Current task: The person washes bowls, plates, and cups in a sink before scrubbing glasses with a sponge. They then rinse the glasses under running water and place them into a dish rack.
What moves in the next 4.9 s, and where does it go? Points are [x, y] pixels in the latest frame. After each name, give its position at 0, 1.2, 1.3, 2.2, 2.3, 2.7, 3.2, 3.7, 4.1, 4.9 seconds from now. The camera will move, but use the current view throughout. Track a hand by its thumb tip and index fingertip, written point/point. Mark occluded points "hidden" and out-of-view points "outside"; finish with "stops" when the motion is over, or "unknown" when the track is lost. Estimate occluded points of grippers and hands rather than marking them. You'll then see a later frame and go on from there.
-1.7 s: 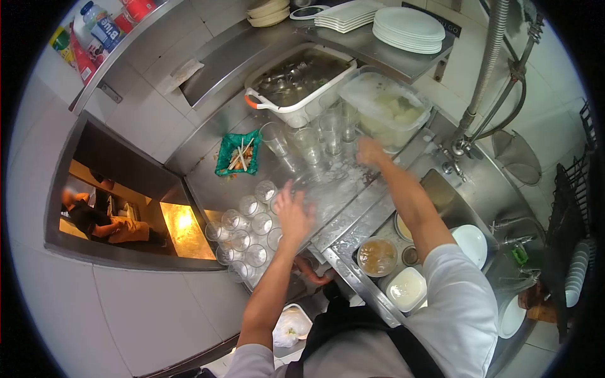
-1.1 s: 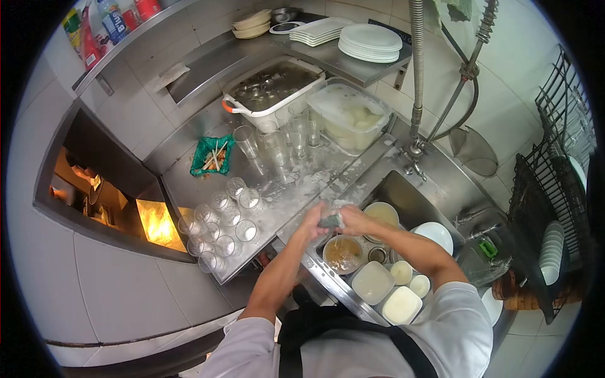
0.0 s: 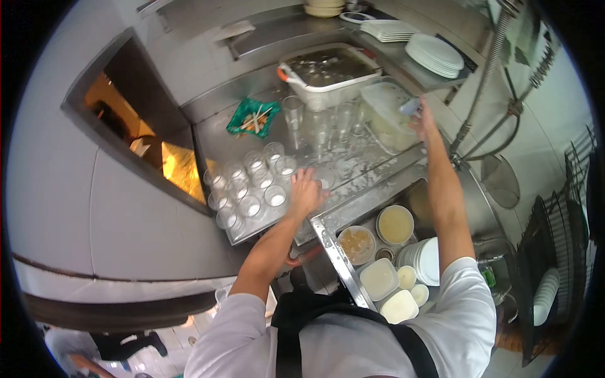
grey-blue sponge: [409, 108] [389, 95] stops
left hand: [326, 193]/[319, 189] [242, 207]/[236, 194] [240, 207]/[239, 199] [242, 202]/[243, 192] [243, 202]/[244, 193] [244, 203]/[243, 193] [246, 205]/[244, 194] [246, 205]/[244, 195] [246, 205]/[244, 195] [253, 201]/[250, 188]
right hand: [415, 97]/[412, 103] [281, 186]/[276, 178] [283, 184]/[279, 175] [280, 181]/[266, 171] [279, 181]/[264, 169] [278, 183]/[252, 157] [281, 183]/[260, 152] [284, 176]/[256, 153] [281, 178]/[256, 163] [282, 187]/[256, 165]

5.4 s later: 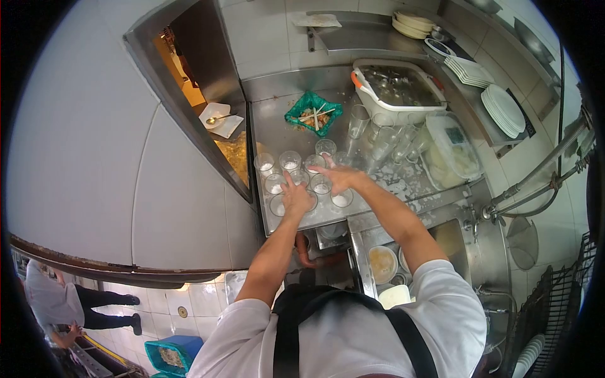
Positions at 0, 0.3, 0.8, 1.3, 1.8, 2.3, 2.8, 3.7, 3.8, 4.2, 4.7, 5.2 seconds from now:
bunch of clear drinking glasses: [285, 182] [285, 182] [285, 182] [284, 181] [283, 178] [284, 178] [291, 178] [291, 175] [291, 173] [292, 177] [294, 179] [317, 179]
bunch of clear drinking glasses: [329, 172] [329, 172] [332, 172] [330, 169] [333, 172] [342, 177] [347, 181] [348, 180] [350, 180] [348, 182] [361, 182] [438, 317]
left hand: [310, 199]/[305, 185] [310, 198]/[305, 186] [309, 199]/[303, 189] [295, 199]/[295, 186] [301, 193]/[285, 158] [303, 195]/[290, 166] [311, 192]/[295, 162] [310, 190]/[295, 159] [307, 190]/[296, 161] [304, 191]/[297, 169] [297, 182]/[296, 169] [315, 171]/[320, 158]
right hand: [336, 196]/[311, 169] [330, 184]/[318, 158] [334, 180]/[317, 153] [336, 191]/[318, 166] [335, 194]/[324, 169] [342, 199]/[333, 176] [342, 202]/[337, 179] [344, 201]/[340, 177] [344, 200]/[341, 177] [340, 196]/[337, 177] [360, 195]/[360, 176] [424, 319]/[440, 308]

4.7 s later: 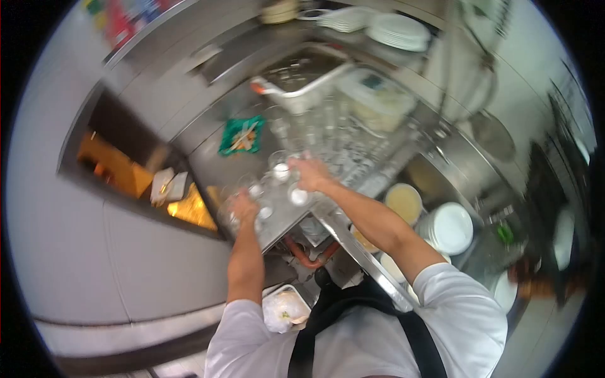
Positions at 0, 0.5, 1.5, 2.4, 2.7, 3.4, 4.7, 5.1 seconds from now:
bunch of clear drinking glasses: [247, 201] [262, 191] [477, 305] [445, 299] [472, 295] [426, 214] [476, 301] [456, 297]
bunch of clear drinking glasses: [296, 173] [440, 253] [471, 327] [469, 332] [479, 329] [483, 245] [471, 327] [458, 335]
left hand: [250, 202]/[244, 192] [257, 185]/[254, 173] [471, 308]/[482, 300] [441, 304]/[449, 293] [468, 298]/[477, 287] [423, 212]/[425, 210] [466, 307]/[477, 300] [446, 307]/[458, 298]
right hand: [302, 185]/[292, 169] [427, 261]/[437, 243] [467, 322]/[470, 316] [467, 324]/[467, 325] [470, 334]/[478, 322] [483, 249]/[489, 237] [462, 333]/[468, 322] [455, 328]/[460, 326]

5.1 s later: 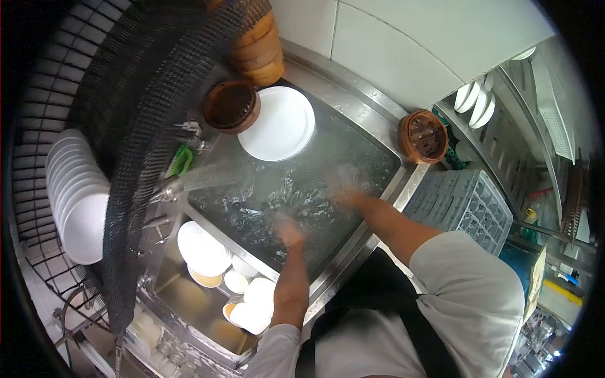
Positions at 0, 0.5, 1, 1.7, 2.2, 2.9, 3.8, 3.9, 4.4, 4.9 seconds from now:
bunch of clear drinking glasses: [286, 210] [289, 213] [230, 268] [192, 344] [195, 327] [446, 257] [503, 212] [501, 211] [492, 212] [487, 220]
bunch of clear drinking glasses: [346, 181] [329, 192] [263, 311] [185, 366] outside [523, 246] [533, 250] stops
left hand: [301, 223]/[286, 208] [296, 225]/[285, 216] [222, 275]/[211, 266] [192, 344]/[191, 334] [200, 341]/[196, 323] [442, 274]/[444, 252] [502, 215]/[502, 207] [501, 212]/[501, 205] [492, 213]/[491, 207] [486, 221]/[485, 213]
right hand: [333, 195]/[332, 179] [336, 199]/[326, 189] [310, 231]/[280, 228] [170, 308]/[164, 300] [331, 302]/[330, 275] [511, 243]/[511, 238] [508, 248]/[508, 250] [512, 248]/[513, 252] [502, 246]/[506, 253] [497, 257]/[498, 255]

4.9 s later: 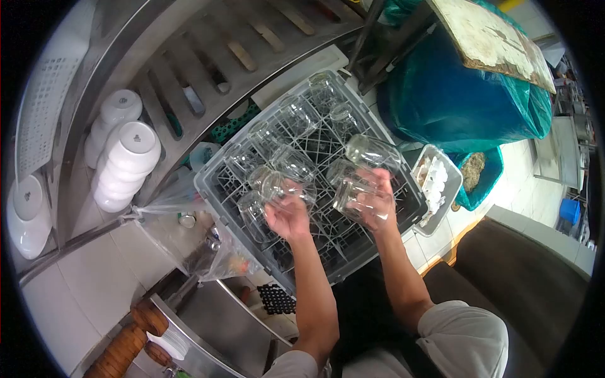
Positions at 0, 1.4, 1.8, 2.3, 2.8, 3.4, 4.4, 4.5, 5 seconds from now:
bunch of clear drinking glasses: [276, 189] [226, 270] [261, 252] [319, 230] [303, 232] hidden hidden hidden hidden
bunch of clear drinking glasses: [362, 180] [268, 161] [311, 142] stops
left hand: [266, 208]/[264, 187] [224, 288]/[200, 275] [261, 273]/[240, 249] [319, 237]/[311, 214] [296, 237]/[299, 219] [272, 235]/[255, 211] [334, 198]/[317, 177] [343, 204]/[327, 183] [277, 226]/[257, 210]
right hand: [361, 195]/[371, 171] [266, 175]/[274, 163] [298, 239]/[300, 199] [361, 155]/[379, 125] [335, 197]/[348, 164] [379, 182]/[375, 166] [342, 153]/[337, 134] [338, 133]/[334, 117] [291, 196]/[277, 173]

